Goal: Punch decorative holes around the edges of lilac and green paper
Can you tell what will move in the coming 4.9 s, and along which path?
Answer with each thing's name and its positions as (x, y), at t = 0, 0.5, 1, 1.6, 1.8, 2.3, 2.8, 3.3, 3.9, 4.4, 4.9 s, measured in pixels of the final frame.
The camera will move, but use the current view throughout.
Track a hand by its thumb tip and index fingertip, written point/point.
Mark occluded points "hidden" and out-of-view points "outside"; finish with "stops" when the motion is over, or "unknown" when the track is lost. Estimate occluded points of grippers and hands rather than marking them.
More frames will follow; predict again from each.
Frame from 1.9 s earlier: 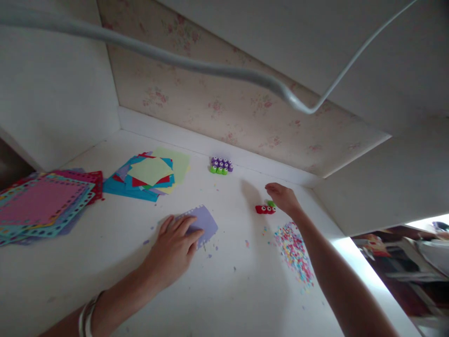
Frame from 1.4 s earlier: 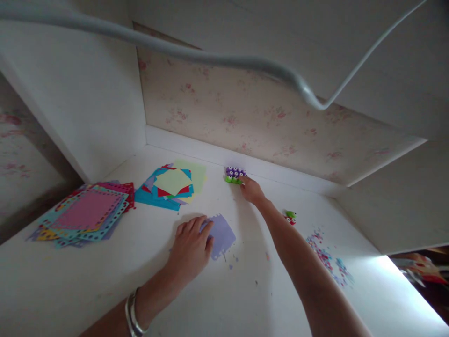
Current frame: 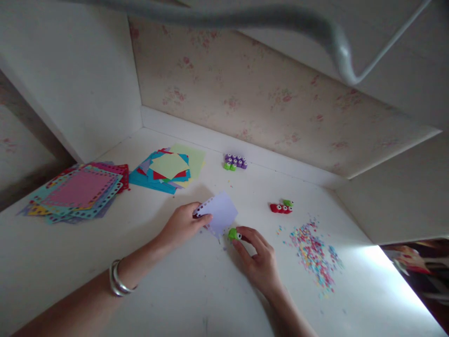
green paper punch: (234, 234) (234, 232) (231, 234) (231, 234) (231, 234) (230, 235) (230, 235) (226, 235) (226, 232) (224, 233) (225, 236)
left hand: (211, 215)/(208, 217) (211, 218)/(206, 221) (210, 219)/(207, 222) (210, 220)/(208, 222) (210, 220)/(207, 222) (209, 220)/(206, 223) (211, 221)/(207, 223) (215, 231)/(217, 209) (216, 237)/(219, 227) stops
right hand: (238, 241)/(235, 232) (236, 240)/(235, 230) (234, 241)/(233, 232) (234, 241)/(232, 232) (234, 242)/(233, 233) (234, 243)/(232, 233) (233, 243)/(232, 233) (233, 244)/(229, 233) (235, 241)/(230, 232) (235, 243)/(228, 232) (231, 240)/(222, 231)

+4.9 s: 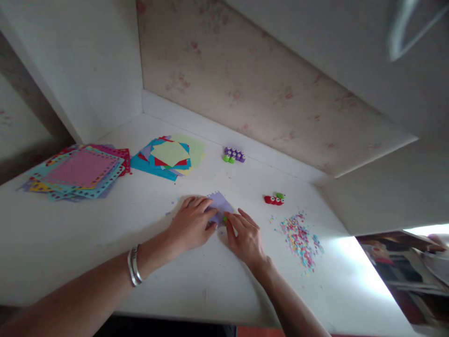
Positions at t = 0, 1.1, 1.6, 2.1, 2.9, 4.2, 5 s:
green paper punch: (227, 218) (262, 226) (285, 187) (277, 191) stops
green paper punch: (232, 160) (232, 160) (232, 160) (232, 160) (233, 159) (234, 217) (232, 217)
left hand: (216, 222)/(220, 213) (212, 219)/(220, 212) (212, 216)/(220, 211) (212, 216)/(220, 210) (213, 209)/(215, 195) (217, 210)/(212, 190) (217, 213)/(213, 193)
right hand: (230, 223)/(222, 216) (267, 229)/(263, 221) (288, 189)/(283, 184) (283, 193)/(274, 193) (239, 165)/(233, 156) (236, 221)/(235, 214) (234, 223)/(233, 214)

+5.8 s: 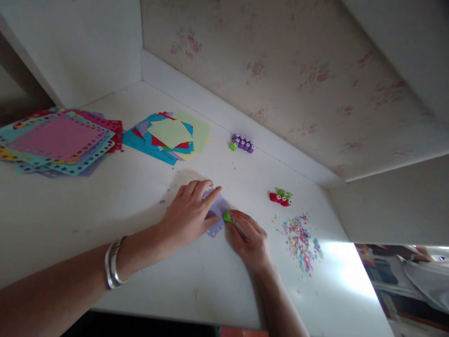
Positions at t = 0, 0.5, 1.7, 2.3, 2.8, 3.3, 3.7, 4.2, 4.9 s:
lilac paper square: (217, 211) (218, 208) (217, 209) (219, 208) (219, 208) (219, 208) (219, 208) (214, 207) (209, 205)
green paper punch: (228, 216) (228, 215) (233, 221) (257, 229) (295, 188) (280, 189) (282, 191) stops
green paper punch: (233, 146) (233, 146) (233, 146) (233, 146) (233, 146) (233, 146) (233, 146) (234, 146) (238, 186)
left hand: (216, 214)/(222, 191) (216, 217)/(219, 208) (214, 218)/(221, 208) (213, 217)/(220, 208) (213, 217)/(220, 206) (213, 217)/(220, 206) (212, 215)/(219, 205) (209, 207)/(206, 183) (200, 209)/(211, 181)
right hand: (233, 226)/(229, 216) (235, 225)/(232, 214) (237, 229)/(236, 218) (257, 233)/(253, 225) (295, 190)/(295, 183) (285, 190)/(277, 187) (282, 182)/(272, 174) (238, 151)/(233, 140) (240, 188)/(235, 183)

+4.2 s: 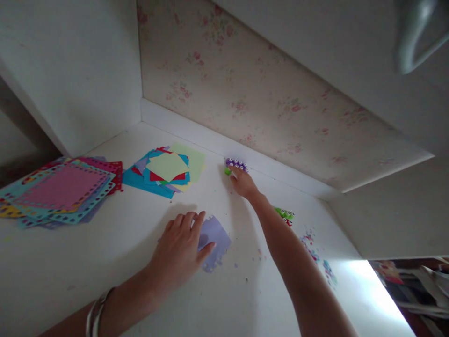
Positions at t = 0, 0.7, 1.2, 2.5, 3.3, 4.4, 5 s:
lilac paper square: (214, 241) (209, 239) (214, 228) (215, 236) (214, 245) (216, 244) (217, 243)
green paper punch: (229, 171) (236, 213) (246, 246) (239, 246) (233, 248) (228, 252) (227, 250)
left hand: (209, 241)/(204, 215) (200, 244)/(209, 213) (213, 231)/(209, 228) (210, 237)/(208, 237) (210, 244)/(212, 234) (216, 258)/(216, 238) (216, 255)/(217, 237)
right hand: (233, 177)/(227, 167) (239, 216)/(233, 211) (250, 255)/(249, 246) (242, 255)/(241, 247) (236, 255)/(235, 247) (237, 256)/(230, 249) (236, 257)/(228, 250)

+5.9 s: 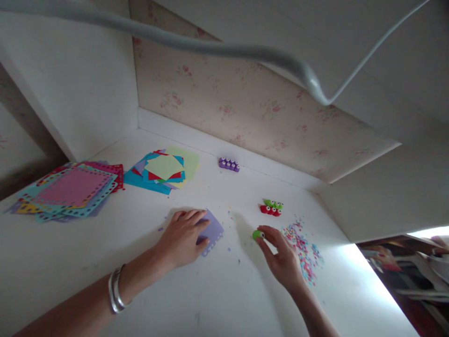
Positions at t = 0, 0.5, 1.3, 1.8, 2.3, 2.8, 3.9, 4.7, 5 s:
lilac paper square: (210, 230) (210, 230) (210, 230) (210, 230) (204, 231) (210, 235) (211, 238) (212, 242) (212, 243)
green paper punch: (257, 235) (291, 194) hidden hidden hidden (280, 206) stops
purple paper punch: (236, 168) (236, 168) (236, 168) (238, 167) (238, 200) (234, 230) (231, 233) stops
left hand: (207, 238)/(212, 224) (206, 237)/(212, 224) (205, 237)/(211, 224) (202, 229)/(208, 215) (200, 229)/(201, 212) (207, 223)/(207, 212) (210, 226)/(210, 218) (207, 230)/(211, 217) (207, 231)/(210, 217)
right hand: (261, 240)/(261, 229) (293, 195)/(294, 189) (267, 194)/(258, 190) (238, 173)/(235, 164) (238, 199)/(236, 197) (234, 234)/(232, 228) (230, 238)/(230, 229) (229, 228)/(224, 232) (230, 228)/(225, 234)

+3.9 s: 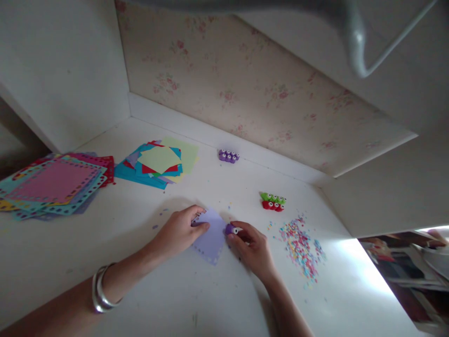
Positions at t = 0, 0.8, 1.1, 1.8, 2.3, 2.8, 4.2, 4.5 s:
purple paper punch: (231, 230) (224, 233) (224, 232) (222, 233) (221, 234) (223, 235) (299, 192) (286, 191)
left hand: (208, 223)/(208, 215) (205, 228)/(209, 213) (204, 228)/(209, 213) (204, 228)/(208, 214) (206, 228)/(209, 213) (205, 229)/(209, 214) (209, 235)/(212, 229) (208, 238)/(212, 233)
right hand: (230, 236)/(230, 226) (229, 225)/(223, 229) (230, 225)/(224, 231) (227, 225)/(221, 228) (226, 225)/(221, 233) (226, 225)/(221, 233) (302, 194)/(297, 191) (289, 195)/(282, 192)

